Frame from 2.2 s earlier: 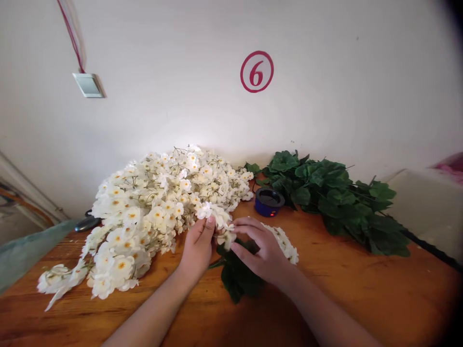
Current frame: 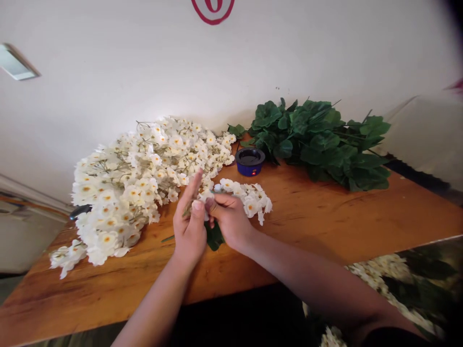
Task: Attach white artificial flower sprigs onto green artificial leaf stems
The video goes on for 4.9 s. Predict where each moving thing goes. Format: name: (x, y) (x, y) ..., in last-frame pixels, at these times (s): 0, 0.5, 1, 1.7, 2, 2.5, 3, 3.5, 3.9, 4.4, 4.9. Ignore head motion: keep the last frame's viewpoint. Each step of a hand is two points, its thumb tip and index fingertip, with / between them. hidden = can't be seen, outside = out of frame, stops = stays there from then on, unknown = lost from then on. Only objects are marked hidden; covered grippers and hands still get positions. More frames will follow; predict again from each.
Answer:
green leaf stem with white flowers: (218, 224) (221, 217) (210, 201) (206, 204) (213, 209) (215, 205) (222, 206) stops
white flower sprig: (203, 200) (231, 168) (277, 138) (265, 144) (260, 146) (250, 150) (252, 143) (249, 149) (250, 141) (225, 171) (227, 176)
left hand: (200, 202)/(203, 178) (202, 231)/(201, 227) (176, 229)/(180, 234) (175, 233)/(176, 242) (185, 229)/(187, 231) (206, 197)/(203, 203) (208, 203)/(206, 208) (209, 204)/(208, 211) (210, 204)/(207, 213) (210, 207)/(210, 210) (212, 206)/(212, 210)
right hand: (205, 198)/(207, 217) (234, 163)/(238, 177) (281, 134)/(280, 154) (270, 139)/(269, 155) (265, 141)/(266, 158) (254, 148)/(255, 159) (253, 140)/(251, 142) (249, 148)/(248, 148) (252, 139)/(251, 136) (228, 166)/(233, 177) (230, 180)/(239, 191)

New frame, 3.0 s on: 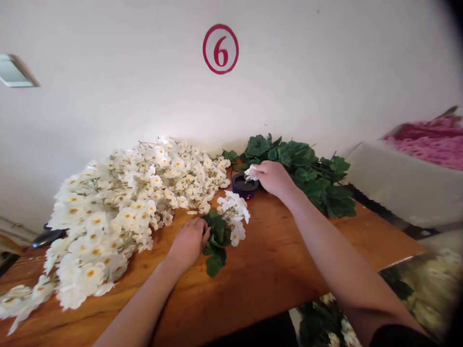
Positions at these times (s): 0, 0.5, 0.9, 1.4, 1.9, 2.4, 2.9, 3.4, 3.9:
white flower sprig: (252, 173) (246, 176) (248, 170) (230, 198) (230, 202) (230, 203) (229, 205) (235, 216) (234, 219)
left hand: (208, 228)/(205, 233) (208, 230)/(207, 237) (210, 229)/(206, 239) (211, 233)/(209, 236) (214, 232)/(211, 236) (213, 232)/(212, 237) (213, 231)/(211, 237) (219, 235)/(215, 237) (219, 234)/(218, 239)
right hand: (253, 171)/(250, 171) (246, 176)/(244, 175) (250, 169)/(248, 165) (234, 194)/(237, 204) (233, 206)/(240, 217) (233, 206)/(242, 217) (232, 209)/(240, 219) (227, 227)/(231, 226) (227, 228)/(231, 228)

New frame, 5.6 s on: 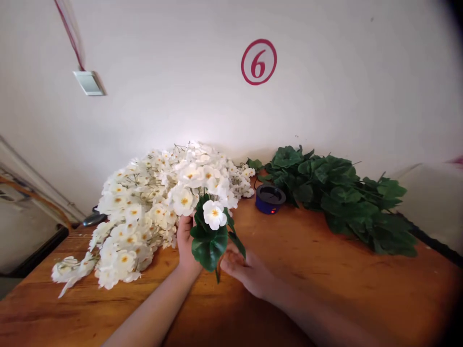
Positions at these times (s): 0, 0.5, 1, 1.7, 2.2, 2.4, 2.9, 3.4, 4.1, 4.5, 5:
green leaf stem with white flowers: (208, 217) (230, 211) (225, 210) (222, 201) hidden hidden hidden hidden hidden hidden hidden
white flower sprig: (214, 214) (246, 204) (238, 201) (235, 182) hidden hidden hidden hidden hidden hidden hidden
green leaf stem with bare prongs: hidden hidden hidden hidden hidden hidden (356, 214) (349, 226) (287, 234) (241, 240) (233, 228)
left hand: (205, 217)/(201, 221) (224, 222)/(220, 231) (220, 226)/(216, 225) (217, 224)/(217, 221) (209, 219)/(217, 225) (213, 221)/(221, 226) (217, 221)/(223, 226) (225, 225)/(229, 230) (231, 230)/(232, 233) (242, 244)/(242, 241) (242, 241)/(241, 256)

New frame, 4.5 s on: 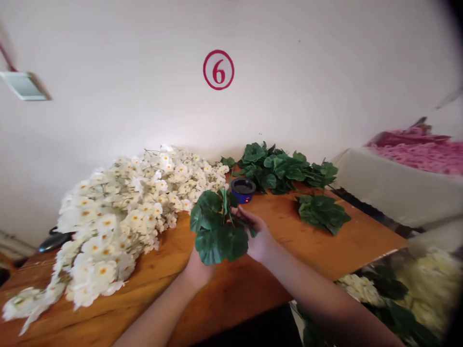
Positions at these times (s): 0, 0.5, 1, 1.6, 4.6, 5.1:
green leaf stem with bare prongs: (218, 227) (212, 220) (219, 214) (222, 212) (211, 241) (218, 230)
left hand: (219, 229)/(220, 227) (220, 229)/(222, 242) (220, 231)/(223, 233) (216, 231)/(221, 236) unknown
right hand: (239, 208)/(230, 213) (236, 206)/(234, 214) (235, 199)/(232, 194) (231, 210)/(230, 211) (212, 227)/(211, 230) (220, 215)/(218, 213)

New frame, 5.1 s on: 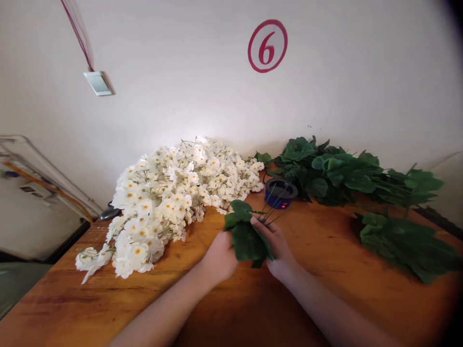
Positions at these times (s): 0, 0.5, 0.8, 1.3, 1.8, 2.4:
green leaf stem with bare prongs: (248, 236) (241, 260) (243, 250) (244, 247) (245, 249) (243, 264)
white flower sprig: hidden hidden hidden (220, 187) (229, 197) (231, 225)
left hand: (246, 239)/(247, 246) (256, 250)/(245, 220) (242, 252)/(235, 234) (240, 253)/(235, 237) (239, 246)/(233, 230) (225, 230)/(234, 229)

